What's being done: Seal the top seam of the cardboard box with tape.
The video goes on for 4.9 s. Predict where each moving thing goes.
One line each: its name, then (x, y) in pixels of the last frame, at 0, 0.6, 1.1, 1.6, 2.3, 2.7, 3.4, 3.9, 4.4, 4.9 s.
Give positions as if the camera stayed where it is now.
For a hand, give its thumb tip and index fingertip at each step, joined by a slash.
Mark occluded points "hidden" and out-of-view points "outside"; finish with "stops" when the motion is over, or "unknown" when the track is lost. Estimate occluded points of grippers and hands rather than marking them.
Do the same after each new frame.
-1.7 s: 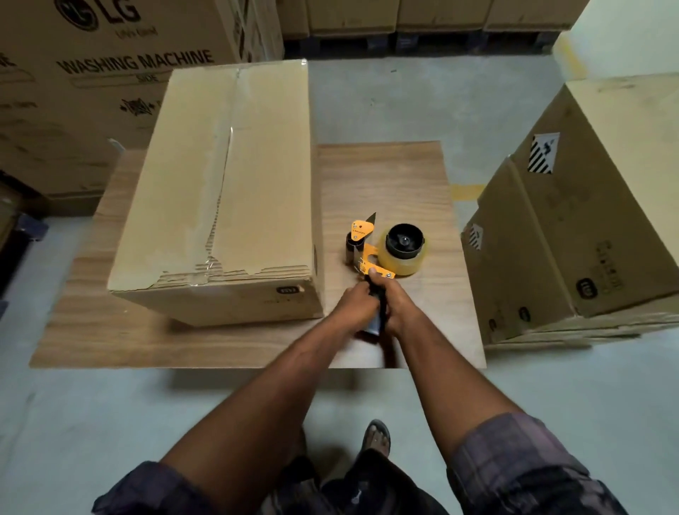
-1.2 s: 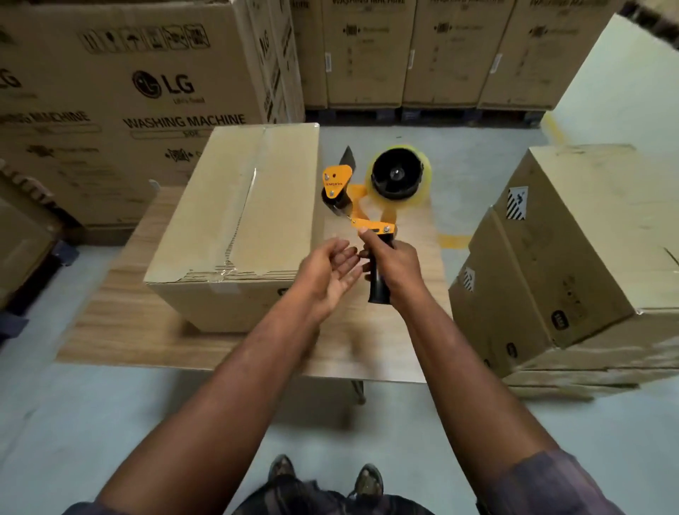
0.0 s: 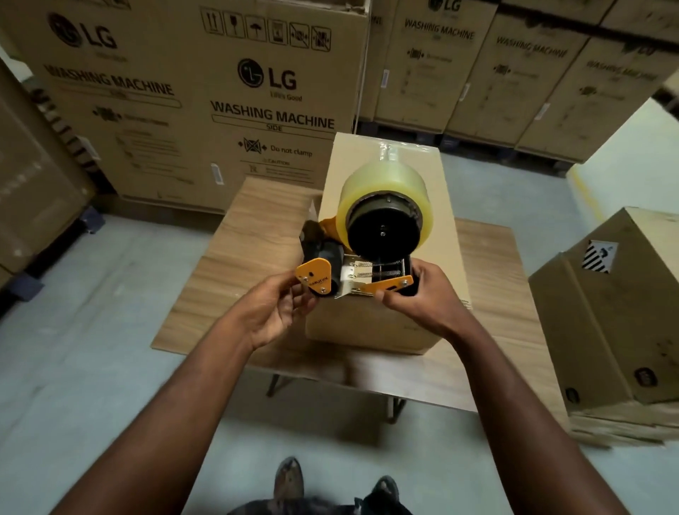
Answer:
orange and black tape dispenser with clear tape roll: (371, 239) (358, 255) (359, 265) (360, 264) (418, 274) (431, 276) (513, 291) (535, 292) (524, 301) (525, 306)
left hand: (309, 271)/(318, 278) (290, 272)/(295, 277) (304, 288)/(309, 301) (296, 278)/(300, 279) (309, 275)/(308, 262) (370, 319)/(376, 279) (423, 323)/(409, 288) (448, 327)/(440, 294) (457, 324)/(440, 291) (454, 320)/(441, 294)
right hand: (377, 293)/(378, 278) (387, 296)/(401, 286) (387, 302)/(394, 286) (388, 304)/(406, 296) (433, 306)/(458, 302) (445, 308)/(453, 303) (510, 323)/(523, 317) (537, 327)/(544, 328) (526, 336)/(531, 330) (530, 341)/(532, 335)

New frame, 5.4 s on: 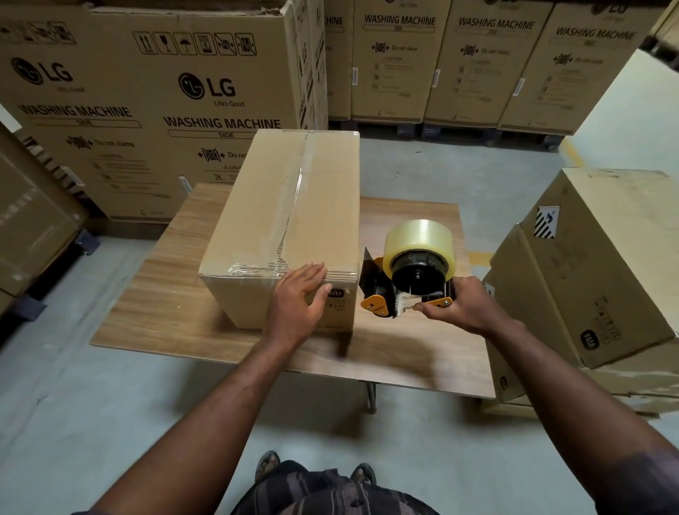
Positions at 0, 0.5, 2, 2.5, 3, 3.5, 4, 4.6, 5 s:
orange and black tape dispenser with clear tape roll: (410, 274) (396, 297) (419, 295) stops
left hand: (328, 285)/(323, 266) (331, 284)/(324, 267) (330, 281)/(327, 270) (333, 282)/(327, 271) (324, 291)/(325, 272) (289, 281)/(292, 270) (237, 283)/(235, 266) (206, 283)/(194, 273) (200, 285)/(180, 262)
right hand: (418, 308)/(427, 304) (419, 321)/(442, 314) (356, 276)/(356, 269) (352, 292)/(362, 268) (365, 290)/(341, 261) (328, 284)/(324, 270) (304, 290)/(303, 271) (223, 277)/(238, 269) (169, 269)/(212, 267)

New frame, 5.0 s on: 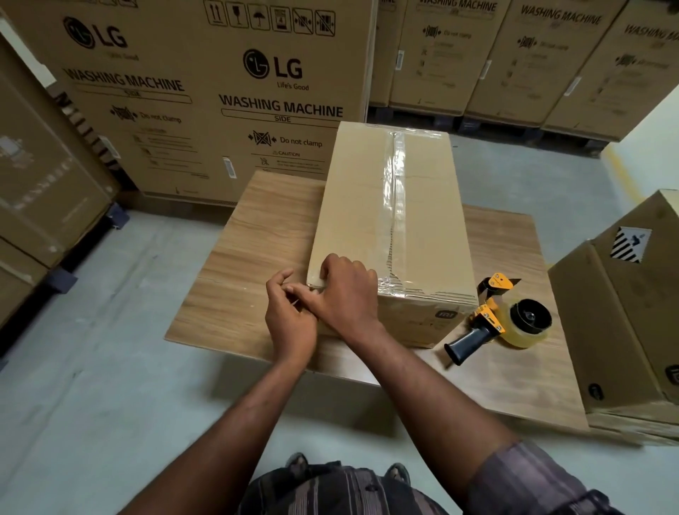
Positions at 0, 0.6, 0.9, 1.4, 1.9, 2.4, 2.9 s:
left hand: (310, 297)/(291, 272) (332, 319)/(306, 277) (317, 310)/(299, 268) (330, 318)/(327, 266) (358, 321)/(361, 274) (337, 305)/(322, 264) (335, 267)/(325, 240)
right hand: (288, 282)/(326, 279) (327, 297)/(331, 280) (337, 293)/(340, 275) (415, 312)/(443, 278) (409, 317)/(430, 282) (436, 325)/(457, 294) (451, 279)/(478, 253)

